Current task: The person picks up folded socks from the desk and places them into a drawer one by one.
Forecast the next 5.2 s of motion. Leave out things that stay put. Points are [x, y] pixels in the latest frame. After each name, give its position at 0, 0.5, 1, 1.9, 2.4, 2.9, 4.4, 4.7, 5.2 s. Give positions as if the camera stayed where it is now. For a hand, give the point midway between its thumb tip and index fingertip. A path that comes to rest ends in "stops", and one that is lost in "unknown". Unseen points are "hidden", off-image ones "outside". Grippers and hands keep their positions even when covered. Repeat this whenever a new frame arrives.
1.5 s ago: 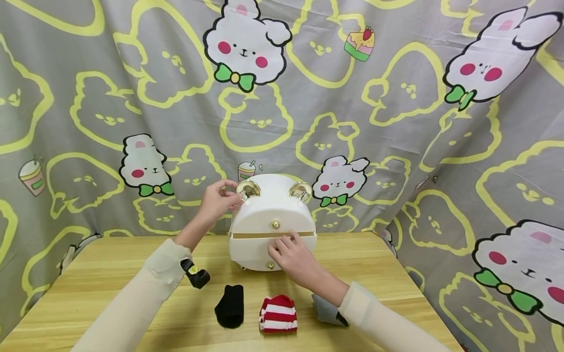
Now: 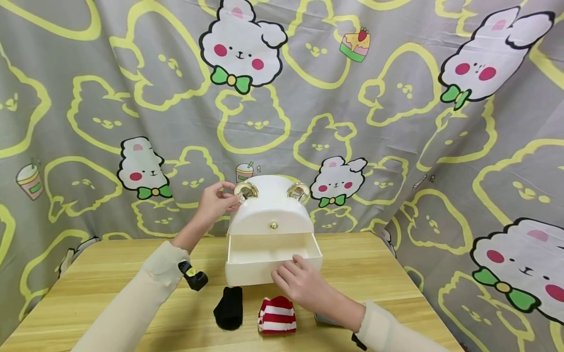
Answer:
folded gray socks: [326, 319] [326, 319] [326, 319] [326, 319] [326, 319] hidden [326, 308] stops
right hand: [276, 276] [277, 280] [277, 286] [276, 289] [279, 290] [282, 295] [319, 309] stops

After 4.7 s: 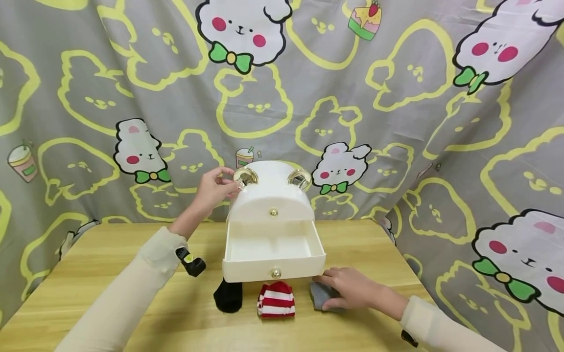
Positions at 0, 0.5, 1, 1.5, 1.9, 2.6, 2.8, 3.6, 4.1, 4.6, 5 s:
folded gray socks: [324, 295] [325, 294] [325, 290] [326, 287] [332, 271] [339, 220] [336, 209] [282, 212] [262, 225] [250, 240] [245, 247]
right hand: [318, 296] [319, 296] [323, 296] [327, 292] [336, 275] [345, 223] [340, 213] [288, 214] [266, 229] [253, 243] [249, 249]

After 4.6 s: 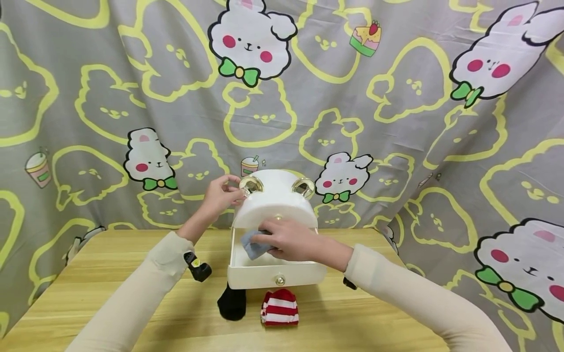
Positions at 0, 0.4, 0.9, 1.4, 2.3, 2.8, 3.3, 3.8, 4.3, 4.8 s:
folded gray socks: [256, 244] [251, 251] stops
right hand: [259, 248] [254, 254] [255, 260] [257, 262] [252, 262] [254, 260] [256, 256] [264, 247] [272, 273] [274, 315]

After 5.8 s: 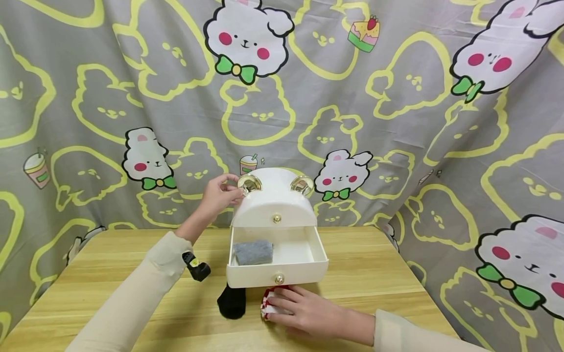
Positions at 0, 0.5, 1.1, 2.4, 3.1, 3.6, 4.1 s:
folded red and white striped socks: [278, 305] [276, 306] [273, 323] [273, 329] [272, 331] [269, 325] [276, 277]
right hand: [276, 328] [274, 321] [272, 340] [267, 341] [267, 344] [266, 335] [274, 285]

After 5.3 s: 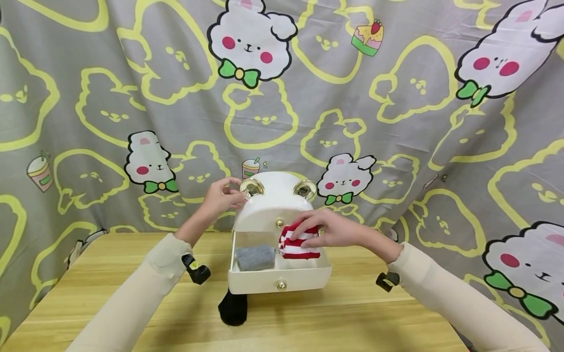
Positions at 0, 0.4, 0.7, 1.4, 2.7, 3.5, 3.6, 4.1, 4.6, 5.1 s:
folded red and white striped socks: [300, 242] [299, 247] [296, 252] [293, 258] [292, 259] [292, 261] [291, 261] [291, 261] [294, 257] [294, 257]
right hand: [297, 246] [296, 251] [294, 254] [290, 261] [293, 264] [295, 260] [295, 259] [295, 259] [294, 258] [284, 263]

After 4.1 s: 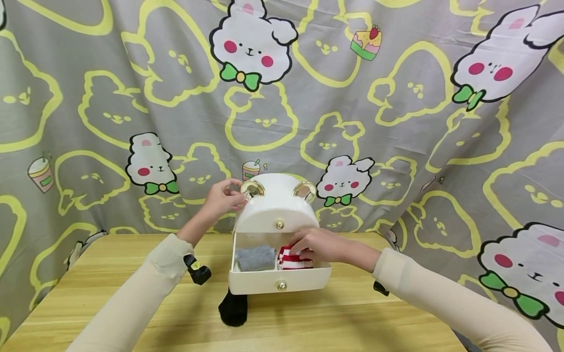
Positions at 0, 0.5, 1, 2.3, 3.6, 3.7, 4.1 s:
white drawer with gold knob: [279, 266] [279, 266] [279, 266] [281, 266] [280, 258] [280, 257] [278, 253]
right hand: [295, 259] [294, 258] [285, 263] [278, 293] [277, 277] [277, 275] [276, 267]

